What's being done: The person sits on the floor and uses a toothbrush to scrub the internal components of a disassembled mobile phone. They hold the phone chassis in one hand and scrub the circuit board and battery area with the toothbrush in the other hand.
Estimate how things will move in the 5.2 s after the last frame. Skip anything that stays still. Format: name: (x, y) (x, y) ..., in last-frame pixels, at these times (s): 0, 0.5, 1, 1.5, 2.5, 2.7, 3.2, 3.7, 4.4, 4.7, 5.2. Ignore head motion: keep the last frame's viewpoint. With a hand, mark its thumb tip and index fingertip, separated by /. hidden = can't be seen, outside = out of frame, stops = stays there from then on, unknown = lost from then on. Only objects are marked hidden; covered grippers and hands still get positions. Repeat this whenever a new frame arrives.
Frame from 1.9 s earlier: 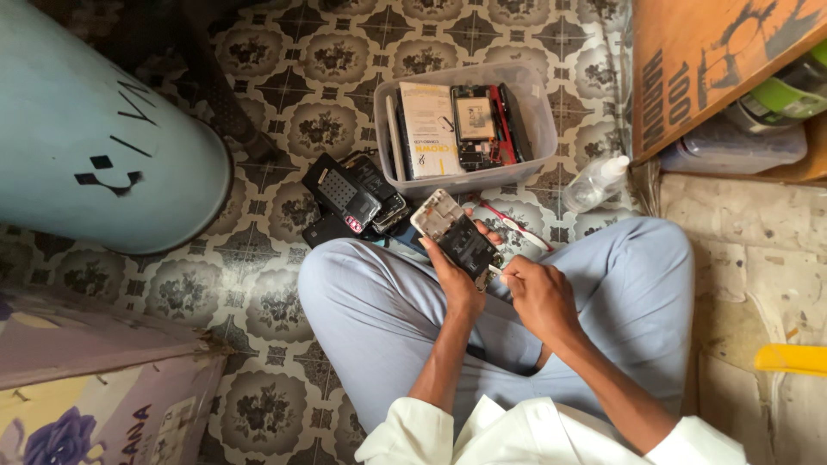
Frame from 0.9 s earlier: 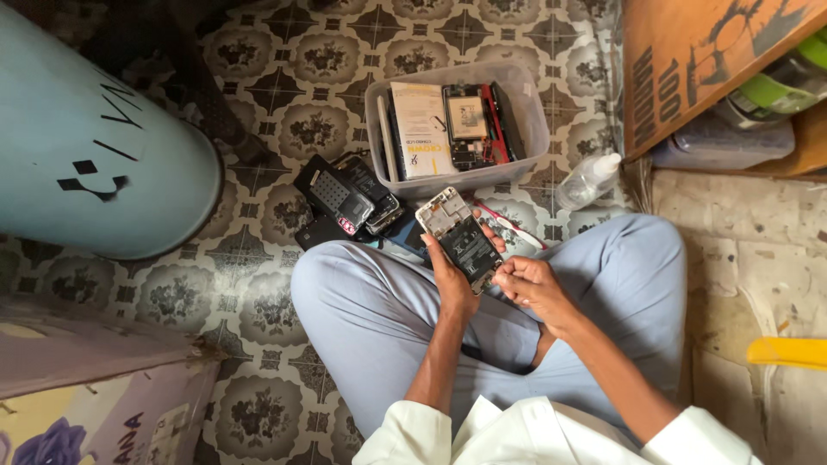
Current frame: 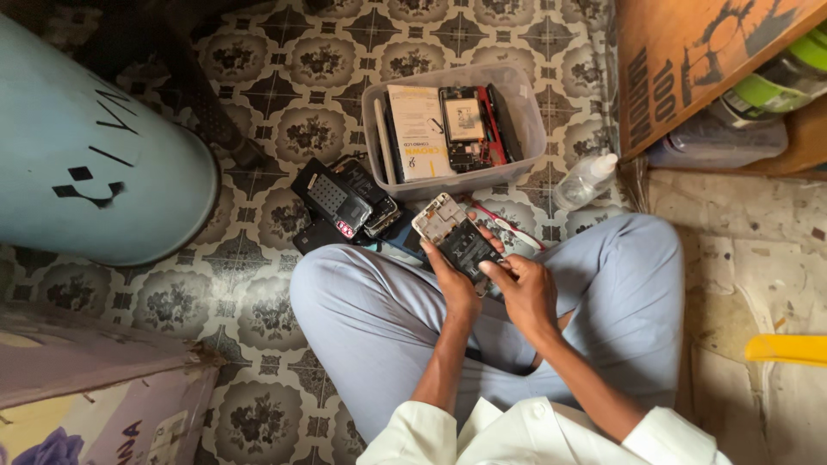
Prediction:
white phone chassis: (459, 243) (459, 240) (457, 243) (465, 244) (453, 242) (444, 240) (433, 236) (436, 239) (443, 234) (446, 235) (451, 236)
black phone battery: (467, 249) (468, 247) (466, 248) (474, 250) (532, 206) (517, 216) (505, 204) stops
red and white toothbrush: (505, 226) (505, 226) (505, 226) (505, 226) (505, 226) (505, 226) (505, 226) (505, 226) (517, 210) (528, 245) (560, 257)
small yellow screwdriver: hidden (502, 256) (505, 254) hidden hidden hidden hidden hidden (545, 189) stops
left hand: (422, 243)/(468, 218) (426, 241)/(473, 219) (422, 239)/(470, 218) (433, 241)/(478, 222) (420, 236)/(468, 219) (417, 232)/(454, 213) (447, 225)/(440, 206) (432, 228)/(440, 214) (424, 228)/(450, 211) (426, 225)/(456, 212) (412, 224)/(458, 202)
right hand: (483, 267)/(497, 277) (509, 258)/(509, 260) (512, 257)/(514, 259) (497, 255)/(514, 275) (548, 211)/(554, 229) (530, 224)/(535, 241) (531, 218)/(544, 227) (526, 204)/(527, 195) (528, 241)/(534, 235) (532, 271)/(535, 266) (556, 299)/(547, 284)

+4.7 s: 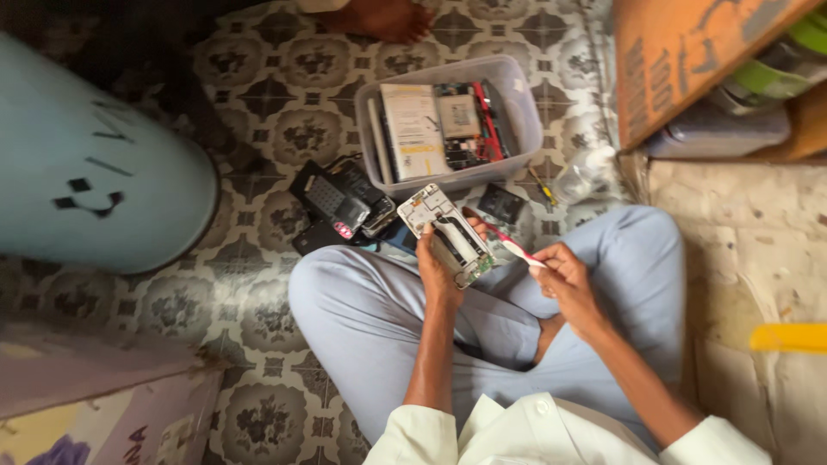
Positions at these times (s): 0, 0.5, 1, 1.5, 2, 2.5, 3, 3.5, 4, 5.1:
white phone chassis: (446, 235) (450, 237) (457, 240) (463, 238) (464, 244) (474, 245) (469, 241) (448, 233) (441, 236) (440, 233)
red and white toothbrush: (514, 248) (548, 260) (503, 261) (491, 268) (507, 264) (502, 236) (494, 272) (504, 312) (511, 305) (507, 302)
left hand: (425, 226)/(456, 213) (410, 225)/(457, 202) (418, 226)/(468, 205) (427, 225)/(474, 207) (425, 228)/(475, 214) (436, 228)/(487, 218) (429, 226)/(482, 217) (407, 228)/(451, 200) (399, 234)/(440, 202) (398, 233)/(437, 200)
right hand: (533, 270)/(536, 265) (557, 298)/(548, 283) (538, 296)/(536, 290) (539, 307)/(525, 290) (547, 292)/(536, 284) (550, 273)/(540, 257) (548, 298)/(532, 284) (539, 336)/(529, 313) (553, 324)/(538, 317) (551, 328)/(529, 308)

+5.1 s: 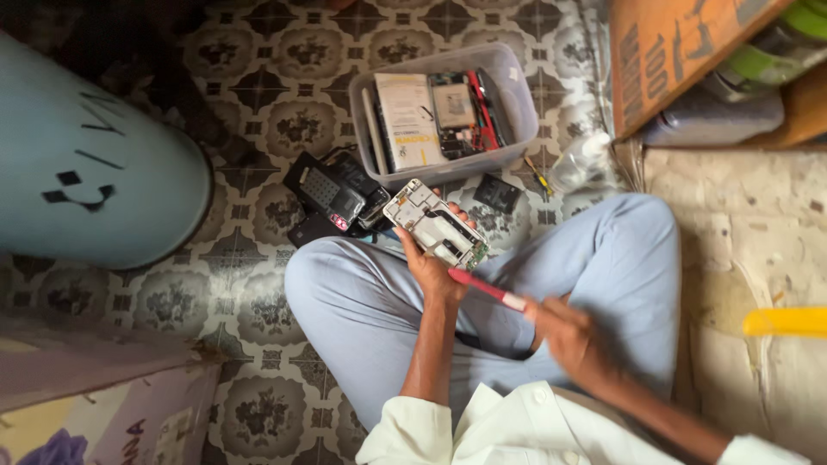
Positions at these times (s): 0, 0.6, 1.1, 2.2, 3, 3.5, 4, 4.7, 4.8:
white phone chassis: (437, 226) (439, 229) (441, 228) (470, 243) (466, 238) (468, 239) (461, 234) (461, 230) (454, 231)
red and white toothbrush: (501, 296) (502, 288) (496, 287) (519, 252) (705, 399) (525, 272) (508, 271) (512, 249) (512, 272)
left hand: (395, 227)/(434, 194) (395, 228)/(435, 194) (398, 230)/(440, 198) (447, 220)/(482, 207) (421, 222)/(481, 204) (418, 222)/(477, 203) (424, 218)/(476, 207) (423, 219)/(477, 211) (418, 217)/(468, 204)
right hand: (548, 320)/(526, 301) (545, 317)/(525, 301) (536, 311)/(516, 285) (548, 273)/(539, 250) (689, 348)/(680, 351) (549, 293)/(542, 288) (539, 287)/(526, 265) (546, 274)/(535, 251) (541, 293)/(531, 269)

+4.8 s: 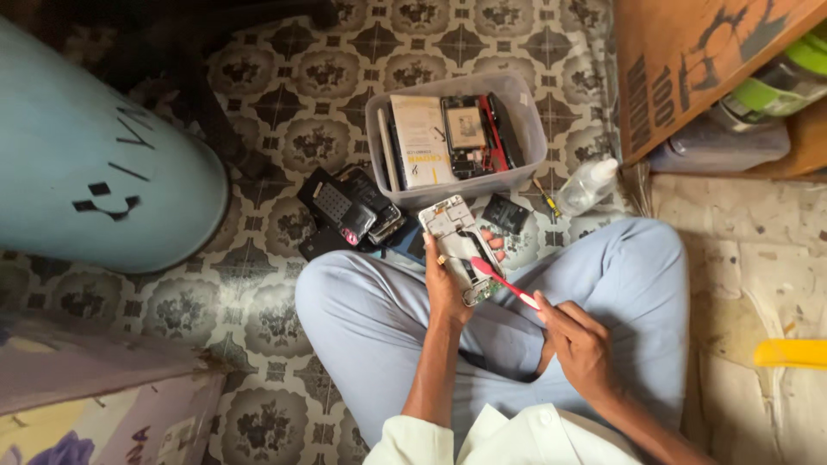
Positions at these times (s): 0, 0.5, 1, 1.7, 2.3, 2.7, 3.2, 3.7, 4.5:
white phone chassis: (461, 249) (472, 253) (474, 254) (474, 254) (512, 265) (483, 264) (470, 274) stops
red and white toothbrush: (518, 292) (516, 264) (509, 287) (503, 276) (543, 274) (523, 277) (520, 278) (504, 292) (514, 285)
left hand: (427, 235)/(475, 223) (435, 237)/(481, 228) (424, 240)/(489, 232) (432, 244)/(491, 238) (467, 245)/(510, 242) (438, 251)/(488, 248) (423, 252)/(482, 249) (423, 252)/(489, 252) (427, 252)/(487, 245)
right hand: (547, 314)/(537, 289) (544, 293)/(538, 270) (546, 304)/(532, 281) (544, 291)/(534, 277) (582, 296)/(574, 276) (554, 281)/(547, 261) (545, 302)/(541, 280) (540, 311)/(534, 290) (540, 308)/(532, 286)

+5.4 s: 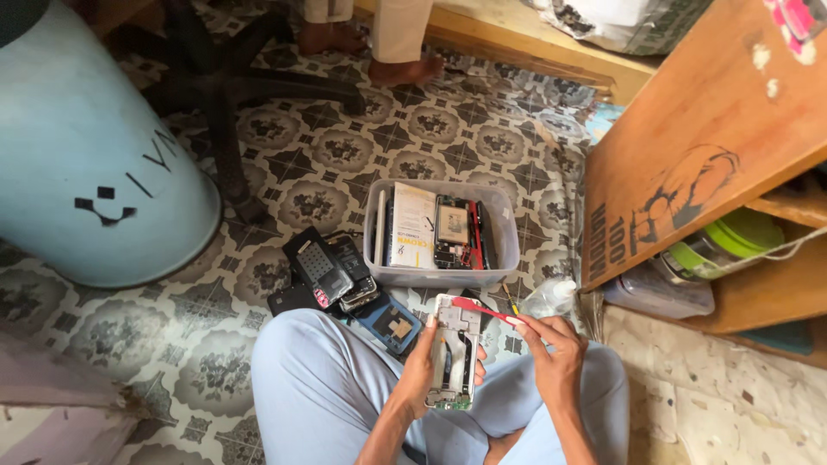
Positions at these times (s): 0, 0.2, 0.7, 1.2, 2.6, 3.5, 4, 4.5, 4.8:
white phone chassis: (454, 351) (453, 351) (455, 354) (449, 349) (450, 339) (435, 329) (424, 321) stops
red and white toothbrush: (501, 316) (496, 315) (496, 318) (498, 335) (492, 333) (477, 389) (476, 400) (490, 378) (487, 380)
left hand: (428, 318)/(474, 338) (429, 318)/(476, 340) (430, 321)/(478, 342) (425, 316)/(475, 338) (422, 314)/(469, 329) (420, 303)/(452, 314) (401, 300)/(440, 305) (405, 303)/(446, 309) (409, 303)/(449, 310)
right hand: (515, 329)/(514, 314) (510, 328)/(509, 316) (513, 329)/(514, 318) (526, 343)/(524, 333) (513, 357)/(510, 344) (506, 398)/(505, 383) stops

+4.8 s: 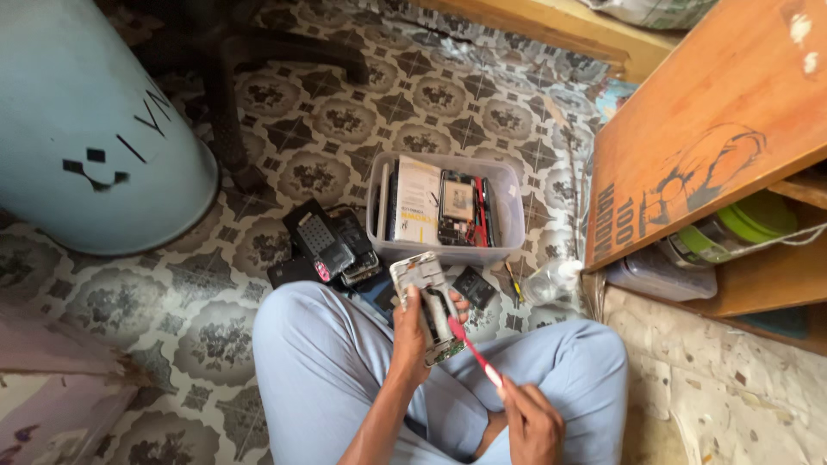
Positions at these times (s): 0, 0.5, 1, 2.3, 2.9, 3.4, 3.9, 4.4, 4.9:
white phone chassis: (428, 307) (446, 318) (446, 322) (465, 338) (461, 329) (445, 313) (427, 300) (414, 297) (415, 297)
red and white toothbrush: (485, 364) (485, 321) (490, 315) (494, 315) (484, 323) (470, 367) (460, 376) (469, 373) (470, 375)
left hand: (408, 285)/(449, 293) (432, 290)/(463, 301) (436, 292)/(467, 301) (465, 308)/(488, 328) (416, 297)/(479, 327) (389, 289)/(466, 300) (395, 279)/(441, 276) (375, 284)/(416, 260) (376, 283)/(418, 258)
right hand: (503, 388)/(504, 371) (503, 350)/(504, 336) (515, 334)/(513, 322) (524, 334)/(519, 317) (513, 353)/(505, 341) (501, 380)/(492, 362) (494, 392)/(487, 374) (502, 388)/(493, 371) (501, 393)/(498, 373)

